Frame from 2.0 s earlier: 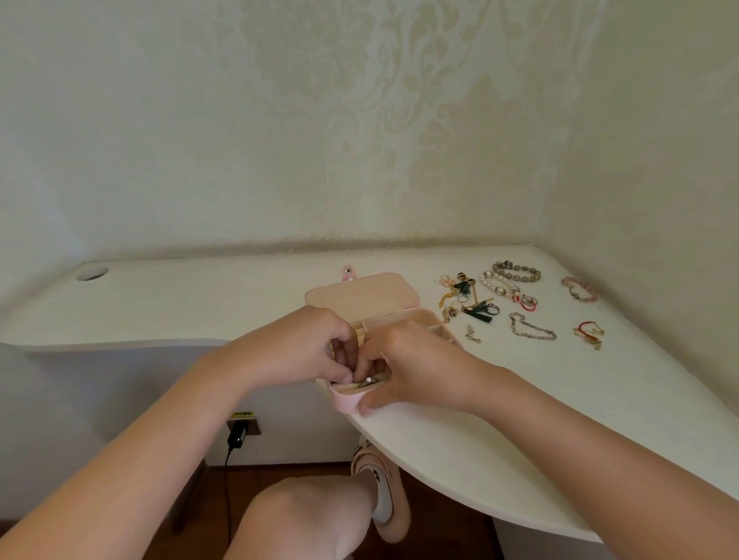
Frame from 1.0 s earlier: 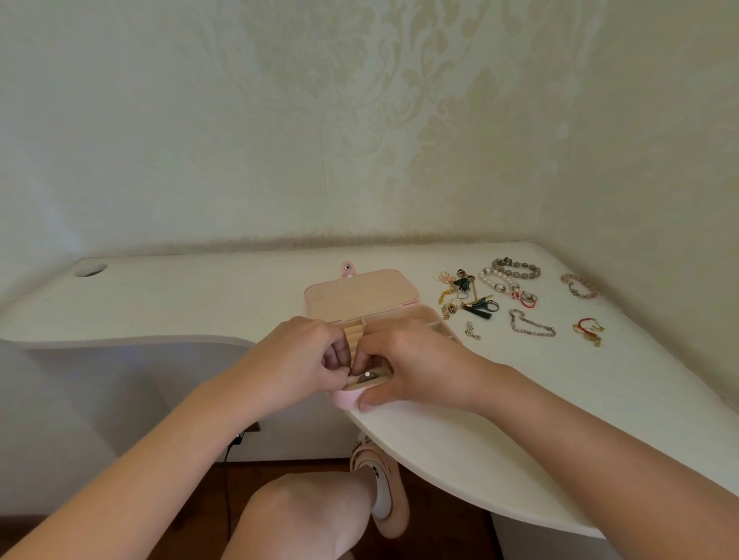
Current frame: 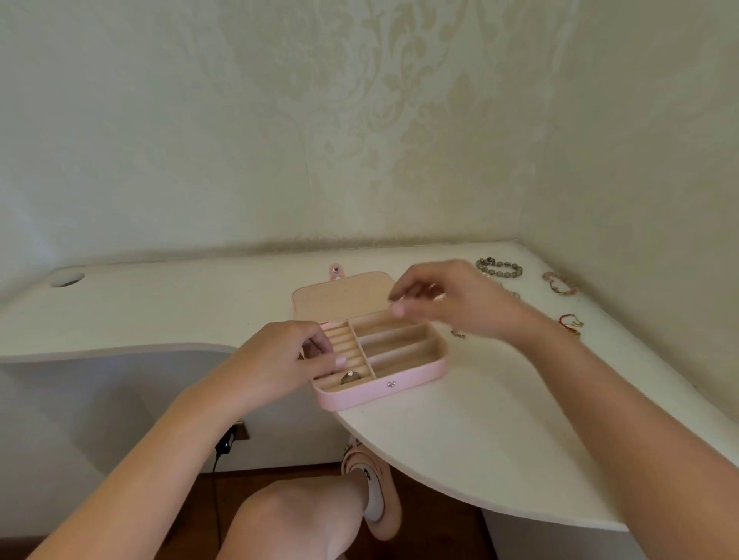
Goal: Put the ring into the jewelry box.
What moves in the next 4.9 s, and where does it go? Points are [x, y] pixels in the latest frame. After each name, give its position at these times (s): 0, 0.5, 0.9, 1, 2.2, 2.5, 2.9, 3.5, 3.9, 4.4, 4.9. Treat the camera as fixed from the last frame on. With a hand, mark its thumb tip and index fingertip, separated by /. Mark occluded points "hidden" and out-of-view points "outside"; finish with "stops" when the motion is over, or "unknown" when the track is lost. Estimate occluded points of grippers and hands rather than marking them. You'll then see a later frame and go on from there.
thin silver ring with small stone: [470, 304] [470, 304] [470, 304] [470, 304] [470, 304] [470, 304] [470, 304] [470, 307] [433, 268] [363, 297] [363, 320]
green tassel earring with gold bar: [458, 307] [458, 307] [458, 307] [458, 307] [472, 306] [494, 296] [519, 309] stops
left hand: [344, 359]/[333, 357] [337, 313]/[348, 327] [335, 325]/[348, 326] [336, 324]/[348, 326] [336, 332]/[350, 326] [336, 334]/[350, 326] [339, 332]/[352, 327] [337, 332]/[349, 327] [352, 308]/[357, 303] [362, 301]/[366, 301] [363, 338]/[360, 322]
right hand: [389, 313]/[393, 306] [466, 308]/[456, 304] [479, 302]/[437, 287] [470, 306]/[427, 289] [464, 303]/[454, 293] [485, 289]/[469, 282] [504, 307]/[491, 306] [470, 307]/[480, 314] [430, 271]/[435, 287] [365, 297]/[365, 310] [363, 323]/[366, 326]

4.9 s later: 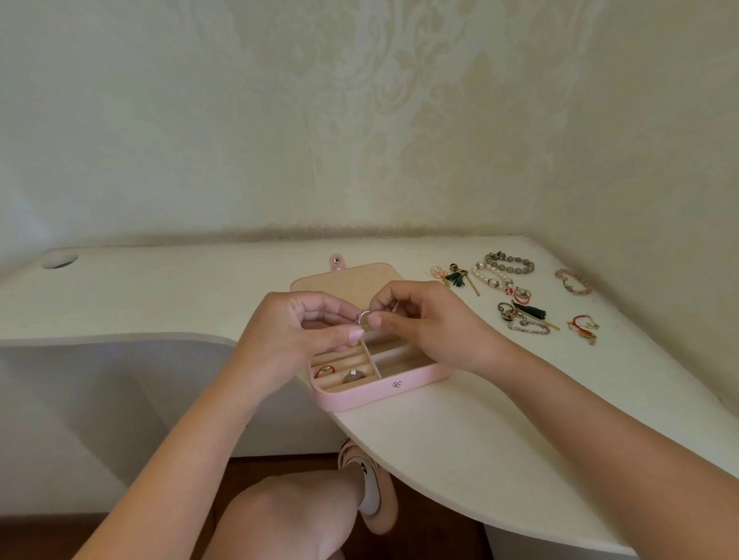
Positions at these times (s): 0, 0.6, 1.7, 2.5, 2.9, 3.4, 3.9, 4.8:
thin silver ring with small stone: [365, 319] [367, 327] [353, 350] stops
dark silver ring: [505, 307] [505, 307] [505, 307] [505, 307] [506, 306] [486, 307] [444, 277] [388, 309]
left hand: [365, 336]/[362, 318] [371, 340]/[383, 312] [359, 350]/[360, 353] [356, 358]/[345, 350] [358, 348]/[350, 349] [348, 314]/[345, 319] [382, 304]/[383, 290] [381, 309]/[379, 303]
right hand: [365, 319]/[368, 323] [372, 329]/[370, 331] [379, 332]/[393, 341] [479, 263]/[466, 267] [511, 297]/[502, 297] [488, 300]/[496, 307] [441, 272]/[444, 287] [388, 310]/[389, 320]

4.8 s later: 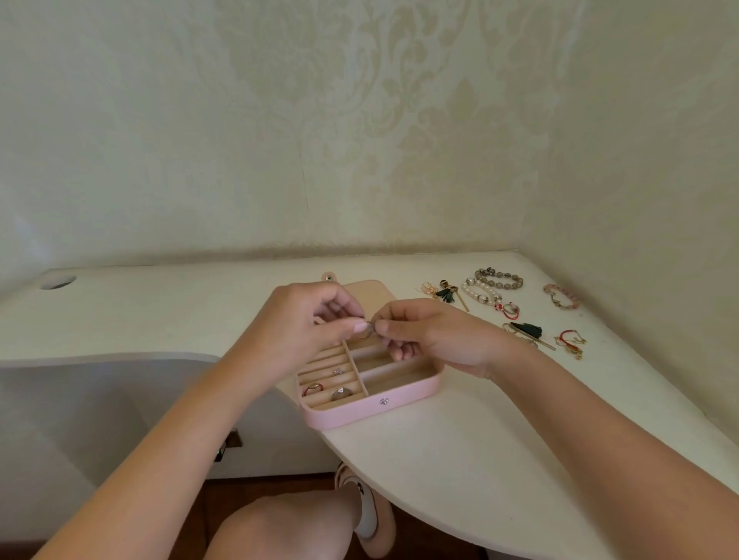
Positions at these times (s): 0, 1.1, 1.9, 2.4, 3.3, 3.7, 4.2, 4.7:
dark silver ring: [369, 328] [314, 364] [311, 371] [309, 371] hidden hidden hidden hidden
silver band ring: [508, 307] [508, 307] hidden hidden hidden hidden [522, 286] [515, 264]
left hand: [367, 327]/[364, 321] [314, 370]/[316, 367] [311, 378]/[324, 376] [309, 375]/[313, 389] [319, 370]/[319, 371] [317, 373]/[317, 375] [324, 368]/[326, 371] [330, 367]/[325, 370]
right hand: [374, 327]/[375, 338] [376, 343]/[369, 348] [454, 277]/[442, 282] [519, 311]/[506, 308] [517, 313]/[523, 314] [519, 314]/[526, 313] [509, 294]/[532, 300] [517, 257]/[514, 264]

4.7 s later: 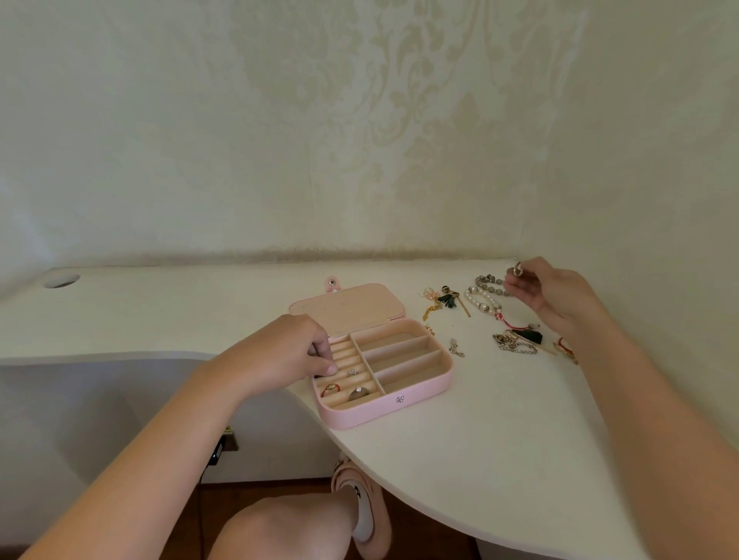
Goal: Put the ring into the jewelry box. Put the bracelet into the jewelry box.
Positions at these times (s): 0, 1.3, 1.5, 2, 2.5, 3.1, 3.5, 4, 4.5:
silver band ring: [517, 270] [372, 314] [372, 321] [345, 346] [346, 348] [343, 354] stops
left hand: [338, 367]/[333, 370] [366, 307]/[374, 318] [363, 318]/[371, 326] [345, 339]/[344, 352] [352, 347]/[347, 351] [348, 355]/[343, 352] [345, 356]/[343, 352] [344, 357]/[342, 353] [339, 292]/[341, 301]
right hand: [518, 264]/[516, 271] [381, 315]/[375, 321] [378, 322]/[373, 326] [372, 346]/[370, 348] [369, 350]/[368, 350] [368, 354]/[365, 356] [381, 345]/[378, 346] [460, 332]/[455, 322] [464, 345]/[459, 338]

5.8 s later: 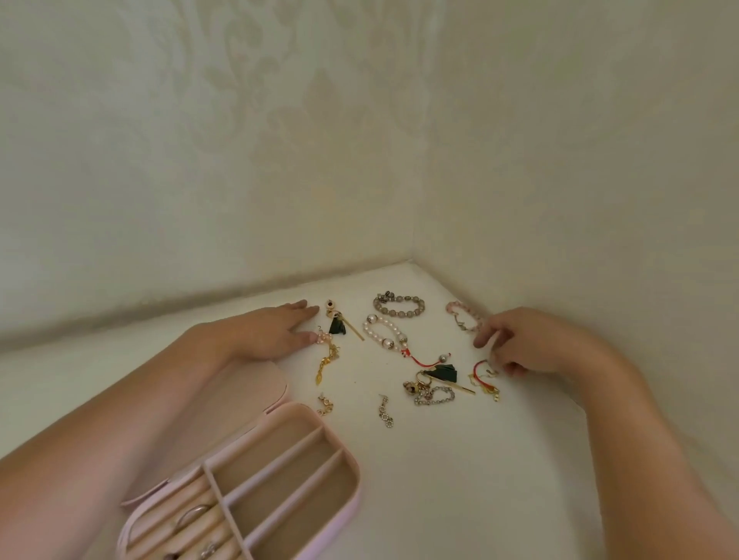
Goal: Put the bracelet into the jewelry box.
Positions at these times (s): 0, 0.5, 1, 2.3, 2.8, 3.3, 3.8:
red cord bracelet with gold charm: [485, 379] [485, 366] [481, 369] [301, 399] [290, 472] stops
left hand: [321, 334]/[319, 303] [309, 364]/[316, 324] [286, 364]/[292, 349] [270, 434]/[276, 444] [269, 495]/[257, 523] [267, 496]/[254, 521] [301, 387]/[289, 407]
right hand: [497, 362]/[477, 354] [494, 336]/[470, 338] [481, 358]/[478, 351] [321, 397]/[322, 390] [305, 455]/[299, 444] [304, 457]/[300, 453] [405, 339]/[411, 348]

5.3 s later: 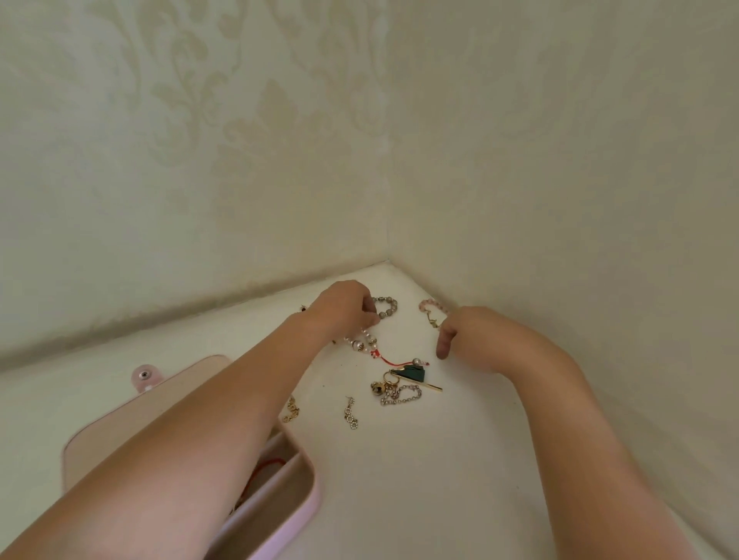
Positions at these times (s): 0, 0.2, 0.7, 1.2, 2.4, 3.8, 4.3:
gray beaded bracelet: [379, 307] [379, 299] [338, 311] [192, 424] [219, 469] hidden hidden
pink beaded bracelet: [434, 312] [434, 312] [434, 312] [434, 312] [428, 313] [223, 435] [218, 467]
left hand: [376, 315]/[371, 312] [377, 291]/[372, 308] [336, 246]/[346, 288] [187, 357]/[213, 381] [258, 437]/[248, 451] [263, 467]/[272, 440] [195, 474]/[197, 487]
right hand: [452, 342]/[429, 326] [458, 317]/[435, 315] [335, 297]/[334, 294] [278, 420]/[279, 414] [442, 327]/[425, 311] [220, 418]/[241, 402] [254, 455]/[230, 437]

